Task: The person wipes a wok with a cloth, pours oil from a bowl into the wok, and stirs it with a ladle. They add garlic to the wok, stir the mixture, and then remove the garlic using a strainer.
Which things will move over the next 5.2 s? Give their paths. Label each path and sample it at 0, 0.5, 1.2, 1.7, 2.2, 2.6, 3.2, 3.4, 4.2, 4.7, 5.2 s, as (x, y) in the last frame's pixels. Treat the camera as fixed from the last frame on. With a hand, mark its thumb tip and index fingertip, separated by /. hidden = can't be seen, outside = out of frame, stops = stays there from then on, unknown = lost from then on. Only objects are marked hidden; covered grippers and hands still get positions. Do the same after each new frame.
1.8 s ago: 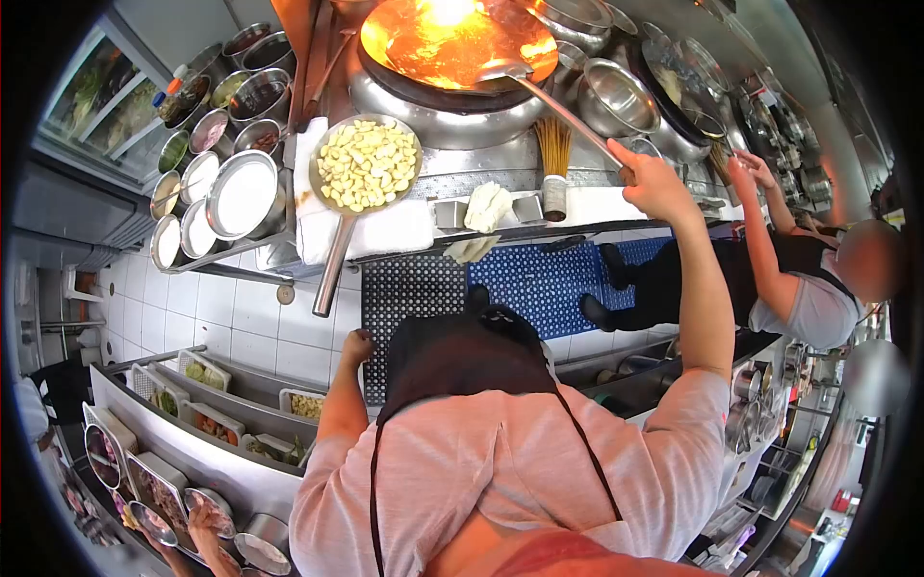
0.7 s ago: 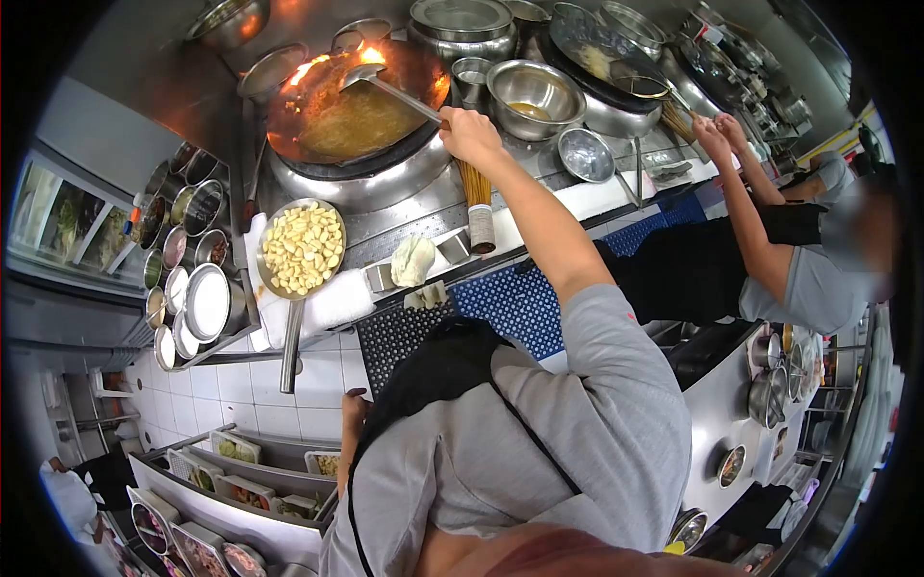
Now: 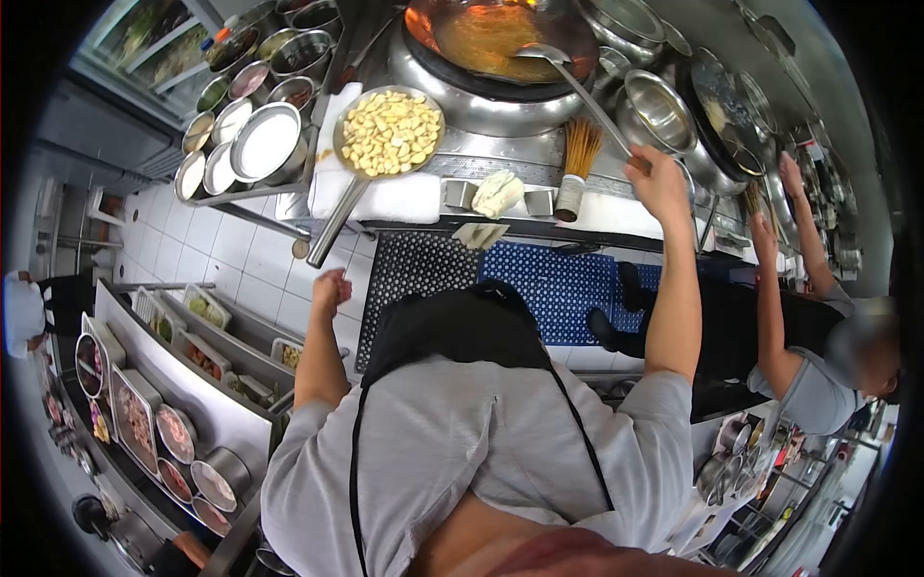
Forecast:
long metal ladle: (585, 95) (577, 107) (548, 46) (579, 80) (616, 124) (593, 103) (539, 53) (540, 57) (506, 85) (478, 58) (506, 38)
left hand: (339, 274)/(344, 269) (329, 226)/(347, 225) (339, 225)/(355, 224) (367, 255)/(382, 274) (408, 280)/(406, 282) (405, 270)/(407, 272) (403, 334)/(400, 335) (396, 331)/(391, 329) (305, 310)/(309, 306) (326, 310)/(329, 301) (339, 313)/(344, 303)
right hand: (632, 169)/(635, 150) (633, 186)/(638, 166) (576, 95)/(581, 83) (619, 143)/(621, 126) (646, 195)/(651, 175) (628, 168)/(633, 148) (586, 103)/(589, 87) (585, 110)/(588, 94) (577, 143)/(588, 130) (527, 102)/(538, 94) (528, 78)/(541, 71)

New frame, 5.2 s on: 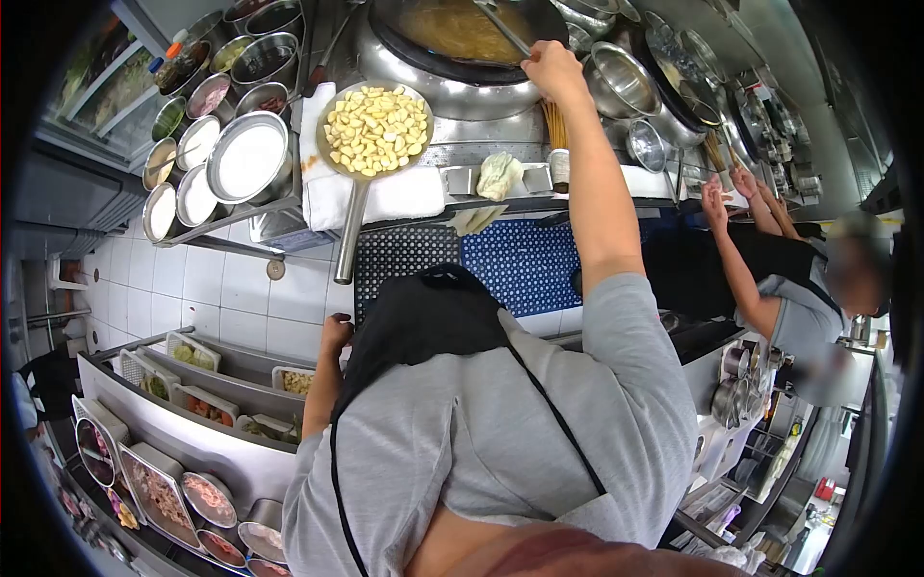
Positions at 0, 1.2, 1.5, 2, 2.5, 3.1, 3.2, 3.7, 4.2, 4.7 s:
long metal ladle: (501, 25) (481, 46) (484, 23) (507, 42) (528, 71) (498, 40) (500, 30) (530, 28) (560, 79) (592, 86)
perforated metal strainer with handle: (374, 134) (374, 134) (374, 134) (374, 134) (374, 134) (374, 134) (374, 134) (374, 134) (376, 137) (382, 64)
pile of peeled garlic cloves: (375, 130) (375, 130) (375, 130) (375, 130) (375, 130) (375, 130) (375, 130) (375, 130) (380, 132) (401, 57)
left hand: (347, 326)/(349, 315) (314, 333)/(316, 321) (317, 343)/(320, 329) (316, 355)/(319, 342) (315, 328)/(320, 318) (321, 324)/(323, 320) (330, 315)/(330, 316) (325, 275)/(351, 275) (379, 249)/(375, 233) (410, 200)/(400, 178)
right hand: (527, 63)/(536, 55) (532, 89)/(537, 80) (510, 51)/(516, 43) (548, 80)/(555, 77) (598, 122)/(599, 109) (556, 81)/(556, 70) (549, 69)/(552, 59) (576, 67)/(580, 58) (616, 154)/(618, 128) (608, 174)/(616, 155)

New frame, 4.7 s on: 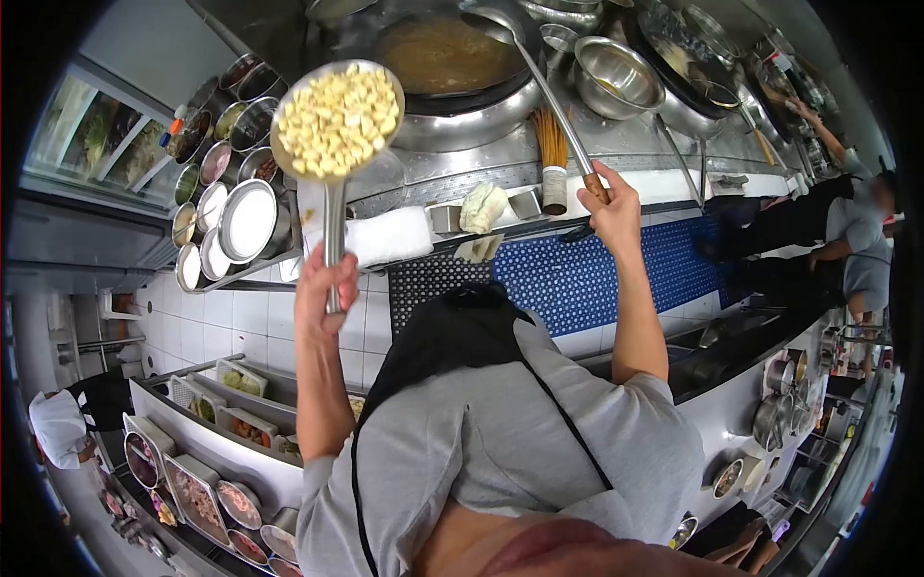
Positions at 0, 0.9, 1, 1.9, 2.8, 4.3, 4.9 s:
long metal ladle: (549, 95) (515, 85) (518, 86) (518, 88) (559, 65) (461, 68) (484, 85)
perforated metal strainer with handle: (338, 124) (382, 34) (379, 31) (352, 42) (342, 8) (356, 181) (356, 181)
pile of peeled garlic cloves: (338, 121) (461, 61) (461, 61) hidden hidden hidden hidden
left hand: (349, 264)/(345, 242) (406, 100)/(391, 90) (393, 100)/(374, 89) (376, 142)/(368, 130) (392, 90)/(381, 74) (368, 314)/(385, 322) (389, 332)/(390, 337)
right hand: (583, 192)/(593, 167) (549, 156)/(557, 129) (557, 164)/(565, 135) (570, 160)/(574, 133) (620, 150)/(618, 121) (515, 114)/(504, 93) (566, 131)/(551, 104)

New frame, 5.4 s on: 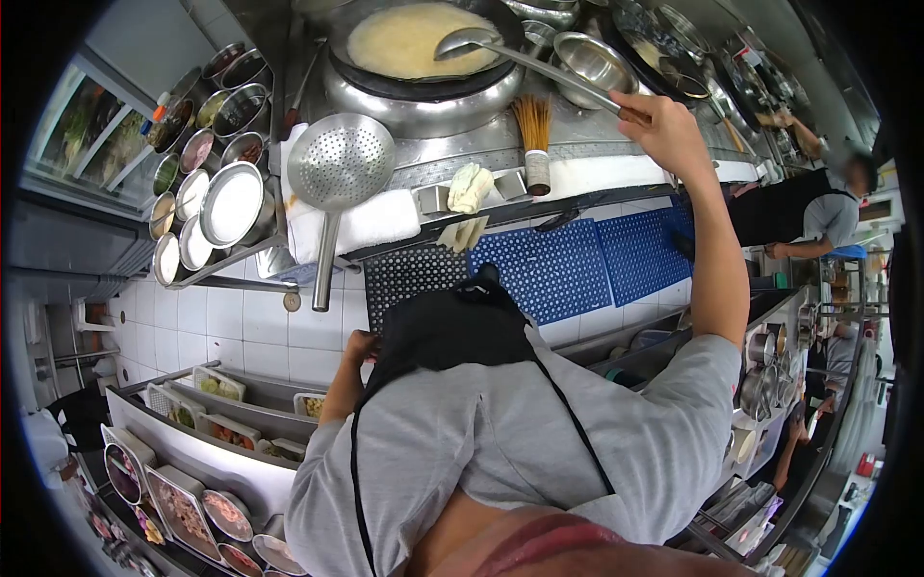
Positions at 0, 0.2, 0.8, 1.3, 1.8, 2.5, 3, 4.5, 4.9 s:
long metal ladle: (540, 68) (529, 84) (475, 58) (435, 60) (477, 61) (532, 80) (487, 62) (531, 73) (418, 57)
left hand: (379, 334)/(379, 341) (381, 329)/(380, 335) (375, 345)/(372, 352) (372, 344)/(374, 350) (373, 338)/(370, 341) (373, 327)/(371, 333) (375, 332)/(370, 339) (553, 116)/(567, 129) (380, 94)/(380, 87)
right hand: (627, 124)/(618, 93) (597, 139)/(592, 111) (511, 108)/(508, 95) (491, 98)/(488, 77) (558, 106)/(544, 80) (598, 131)/(588, 103) (521, 113)/(517, 90) (558, 131)/(554, 108) (531, 234)/(540, 224)

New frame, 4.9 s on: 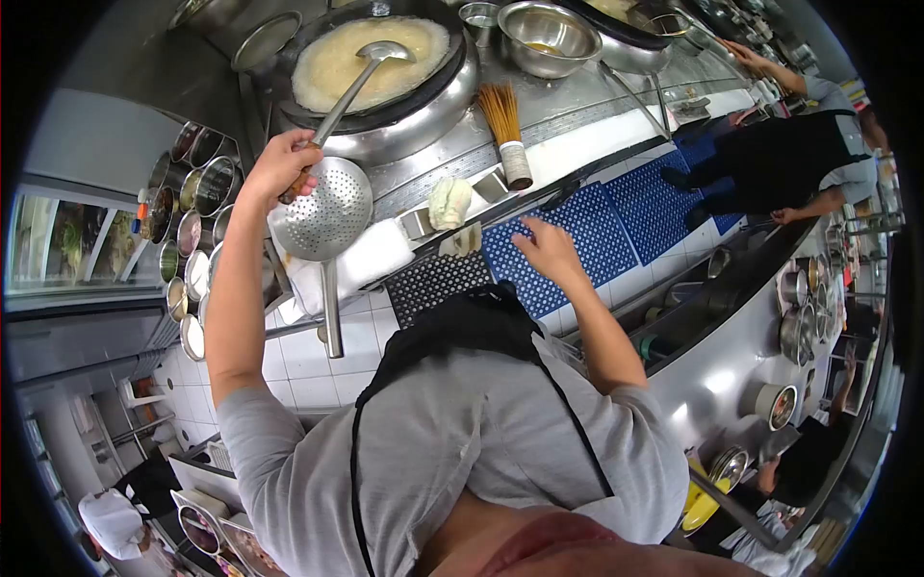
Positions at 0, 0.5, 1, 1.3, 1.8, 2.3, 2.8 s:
long metal ladle: (345, 100) (313, 81) (290, 107) (286, 125) (315, 110) (315, 84) (315, 93)
left hand: (320, 152)/(321, 141) (283, 133)/(290, 109) (263, 159)/(266, 144) (253, 179)/(256, 151) (282, 158)/(288, 128) (286, 132)/(290, 107) (281, 152)/(281, 125)
right hand: (516, 239)/(525, 224) (532, 394)/(531, 401) (532, 321)/(535, 319) (538, 321)/(540, 320) (556, 325)/(556, 326) (555, 305)/(554, 311) (582, 72)/(584, 76)

